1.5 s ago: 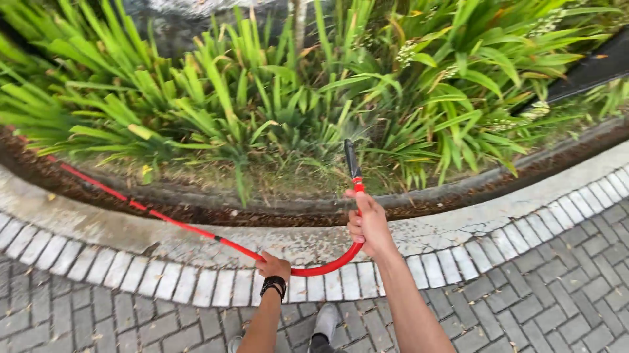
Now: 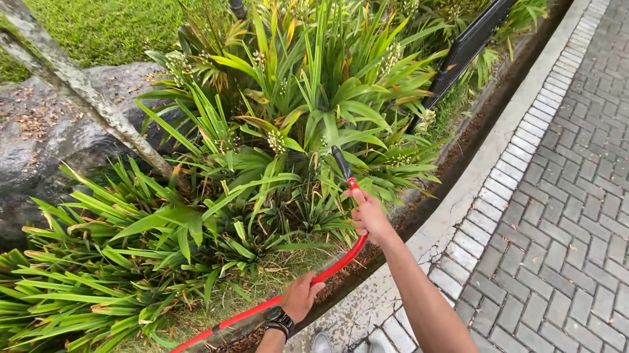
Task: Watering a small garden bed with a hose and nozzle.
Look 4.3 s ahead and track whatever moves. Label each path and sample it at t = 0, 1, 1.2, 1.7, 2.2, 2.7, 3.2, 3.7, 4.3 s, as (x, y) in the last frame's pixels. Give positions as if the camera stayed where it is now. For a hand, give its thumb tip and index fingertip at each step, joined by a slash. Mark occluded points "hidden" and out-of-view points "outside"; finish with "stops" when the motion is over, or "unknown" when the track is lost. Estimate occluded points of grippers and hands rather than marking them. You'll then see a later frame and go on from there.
red garden hose with black nozzle: (353, 185) (437, 116) (421, 125) (355, 153) (311, 207) (327, 182) (331, 169) (314, 169) (299, 186)
left hand: (322, 283)/(313, 282) (457, 204)/(444, 211) (429, 204)/(420, 208) (355, 192)/(355, 190) (300, 198)/(303, 198) (328, 183)/(320, 179) (337, 181)/(337, 178) (336, 186)/(335, 192) (314, 219)/(312, 219)
right hand: (354, 191)/(345, 195) (446, 114)/(441, 120) (432, 122)/(426, 129) (360, 155)/(356, 160) (317, 209)/(313, 207) (332, 188)/(329, 191) (338, 175)/(336, 177) (333, 174)/(324, 187) (314, 192)/(322, 208)

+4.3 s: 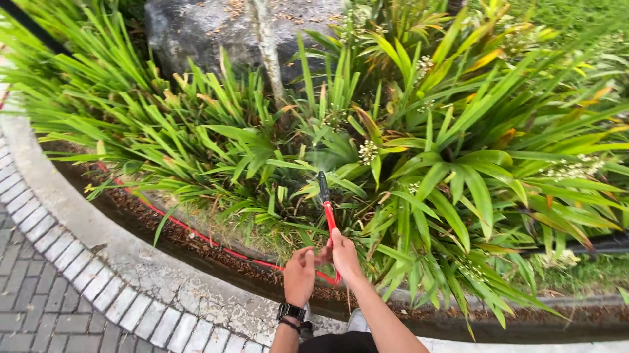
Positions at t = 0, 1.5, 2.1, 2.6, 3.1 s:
red garden hose with black nozzle: (329, 213) (338, 217) (444, 252) (463, 276) (485, 290)
left hand: (310, 252)/(312, 249) (302, 243)/(307, 238) (378, 261)/(382, 256) (398, 271)/(401, 265) (388, 272)/(390, 267)
right hand: (336, 230)/(329, 248) (343, 234)/(330, 250) (446, 271)/(425, 280) (466, 291)/(445, 298) (483, 301)/(463, 306)

